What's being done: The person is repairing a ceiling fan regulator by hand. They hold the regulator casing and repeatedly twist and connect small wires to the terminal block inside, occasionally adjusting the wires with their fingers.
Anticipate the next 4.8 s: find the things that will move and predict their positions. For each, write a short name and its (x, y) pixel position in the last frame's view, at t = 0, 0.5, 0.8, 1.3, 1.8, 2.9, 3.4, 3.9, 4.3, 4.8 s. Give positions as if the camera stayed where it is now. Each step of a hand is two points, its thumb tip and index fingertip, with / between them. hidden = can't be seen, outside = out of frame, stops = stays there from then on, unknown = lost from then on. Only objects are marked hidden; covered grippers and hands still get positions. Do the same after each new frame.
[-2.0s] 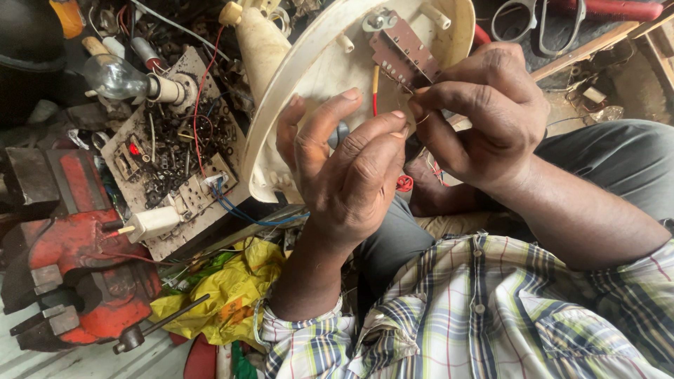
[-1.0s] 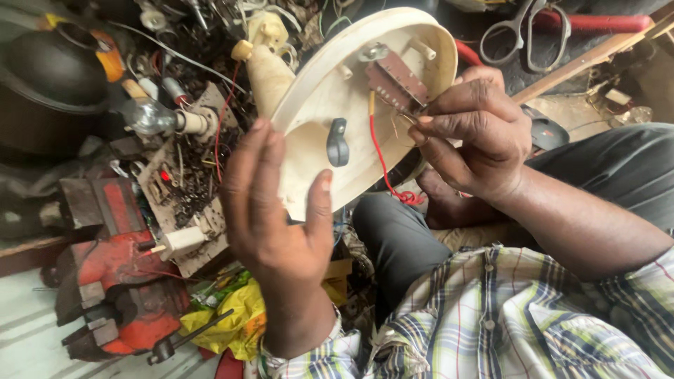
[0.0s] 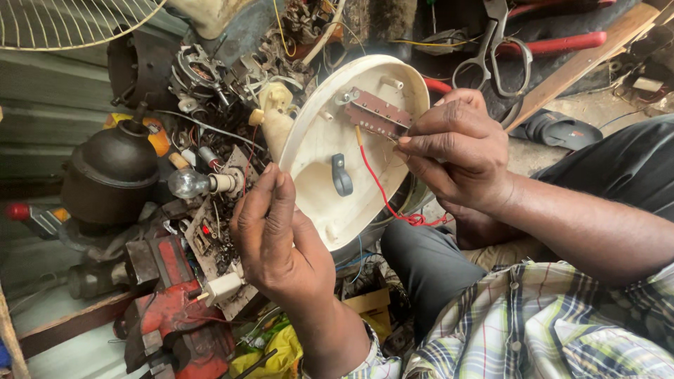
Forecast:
cream plastic fan casing with terminal block: (354, 147) (353, 151) (353, 151) (352, 150) (353, 148) (353, 149) (354, 149) (350, 149) (344, 152) (332, 156)
right hand: (398, 152)/(406, 143) (396, 152)/(403, 146) (395, 151)/(401, 145) (398, 151)/(398, 144) (400, 146)/(400, 136) (402, 141)/(396, 132) (401, 138)/(390, 131) (400, 140)/(413, 124) (384, 150)/(378, 149) (399, 132)/(396, 137)

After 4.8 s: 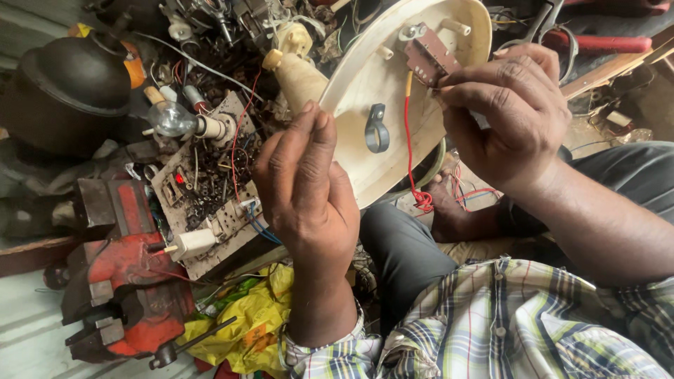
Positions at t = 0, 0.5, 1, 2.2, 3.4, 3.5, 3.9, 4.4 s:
cream plastic fan casing with terminal block: (400, 97) (394, 100) (396, 95) (382, 94) stops
thin pale wire: hidden hidden hidden (428, 91) (431, 92) (430, 91) (424, 96) (404, 97)
left hand: (320, 149)/(325, 112) (324, 148)/(324, 110) (371, 140)/(334, 118) (386, 126)/(360, 81) (419, 129)/(354, 73) (424, 129)/(356, 74) (427, 125)/(355, 71) (406, 126)/(354, 82)
right hand: (452, 95)/(451, 98) (447, 92)/(447, 89) (444, 92)/(442, 87) (415, 157)/(407, 111) (416, 148)/(407, 139) (418, 149)/(408, 118) (414, 145)/(419, 129) (412, 102)/(424, 91)

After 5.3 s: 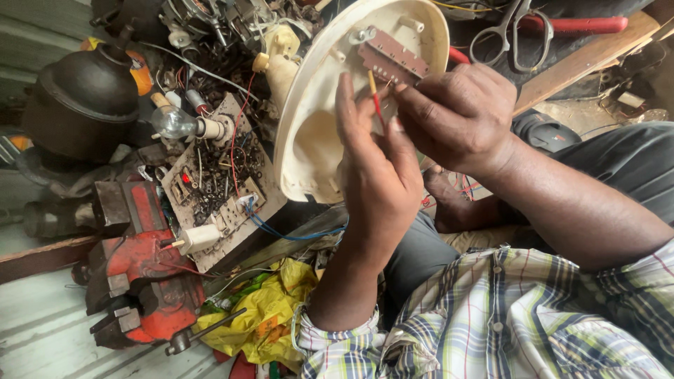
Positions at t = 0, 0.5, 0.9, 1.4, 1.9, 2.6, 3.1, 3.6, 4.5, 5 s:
cream plastic fan casing with terminal block: (358, 95) (358, 95) (358, 95) (358, 95) (358, 95) (368, 92) (370, 94) (360, 68) (396, 55) (355, 73)
left hand: (395, 122)/(341, 84) (389, 117)/(372, 102) (394, 116)/(387, 106) (394, 112)/(389, 93) (401, 105)/(399, 89) (393, 107)/(390, 93) (385, 105)/(379, 101) (369, 103)/(370, 76) unknown
right hand: (394, 113)/(400, 89) (394, 112)/(400, 96) (395, 111)/(401, 97) (404, 106)/(405, 95) (408, 101)/(413, 90) (404, 121)/(401, 103) (406, 124)/(395, 110) (400, 136)/(393, 123) (411, 128)/(410, 117) (390, 145)/(388, 136)

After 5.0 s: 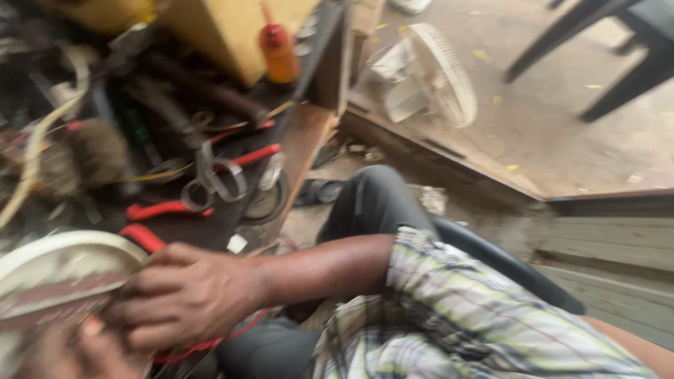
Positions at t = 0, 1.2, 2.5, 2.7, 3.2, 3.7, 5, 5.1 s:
cream plastic fan casing with terminal block: (63, 305) (90, 323) (108, 312) (102, 318) (80, 337) (81, 331) stops
thin pale wire: hidden (154, 305) (145, 315) (153, 313) (170, 308) (131, 326) (121, 320) (119, 319)
left hand: (102, 290)/(92, 289) (68, 336)/(60, 311) (103, 320)/(63, 303) (94, 328)/(43, 313) (88, 359)/(38, 365) (149, 371)/(133, 356) (135, 337)/(119, 339) (133, 336)/(119, 339)
right hand: (152, 333)/(143, 329) (192, 342)/(183, 338) (199, 331)/(189, 332) (200, 315)/(197, 309) (197, 295)/(203, 290) (192, 308)/(189, 305) (157, 324)/(132, 327) (157, 322)/(130, 324)

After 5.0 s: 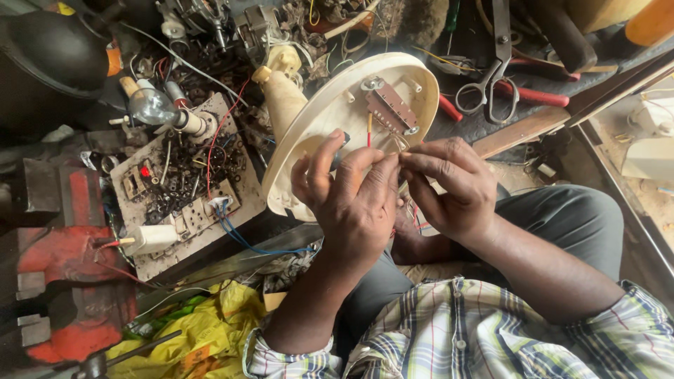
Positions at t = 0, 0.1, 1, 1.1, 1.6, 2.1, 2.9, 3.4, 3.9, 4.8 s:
thin pale wire: (400, 144) (399, 142) (399, 140) (399, 140) (397, 136) (399, 136) (394, 140) (394, 129) (395, 133) (396, 135)
left hand: (397, 165)/(391, 157) (398, 163)/(392, 156) (399, 159)/(394, 152) (399, 158)/(393, 151) (403, 153)/(385, 146) (399, 150)/(379, 151) (391, 149)/(384, 132) (388, 131)/(386, 121) (391, 137)/(387, 127) (393, 158)/(382, 160)
right hand: (409, 170)/(406, 156) (408, 168)/(406, 153) (407, 162)/(407, 147) (407, 163)/(406, 145) (410, 166)/(407, 137) (405, 156)/(407, 140) (404, 142)/(405, 128) (400, 144)/(407, 125) (404, 142)/(407, 127) (405, 168)/(395, 140)

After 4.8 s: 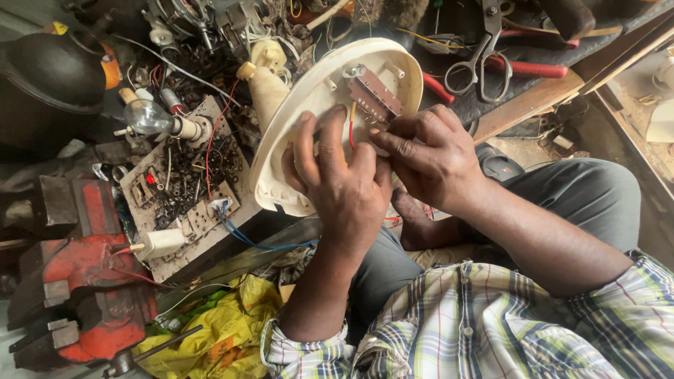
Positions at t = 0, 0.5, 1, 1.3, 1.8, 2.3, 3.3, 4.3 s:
cream plastic fan casing with terminal block: (336, 122) (336, 122) (336, 131) (319, 141) (322, 138) (334, 129) stops
thin pale wire: (377, 126) (389, 129) (385, 135) (379, 155) (369, 149) (380, 145) (386, 143) (390, 133)
left hand: (376, 150)/(365, 153) (392, 181)/(380, 175) (360, 172)/(350, 162) (343, 120)/(317, 105) (326, 102)/(293, 72) (339, 88)/(306, 66) (335, 186)/(317, 173) (379, 177)/(392, 155)
right hand: (391, 159)/(374, 132) (390, 169)/(380, 146) (399, 183)/(389, 163) (398, 193)/(386, 175) (390, 176)/(390, 174) (391, 173)/(388, 171) (407, 161)/(408, 157) (410, 165)/(409, 167)

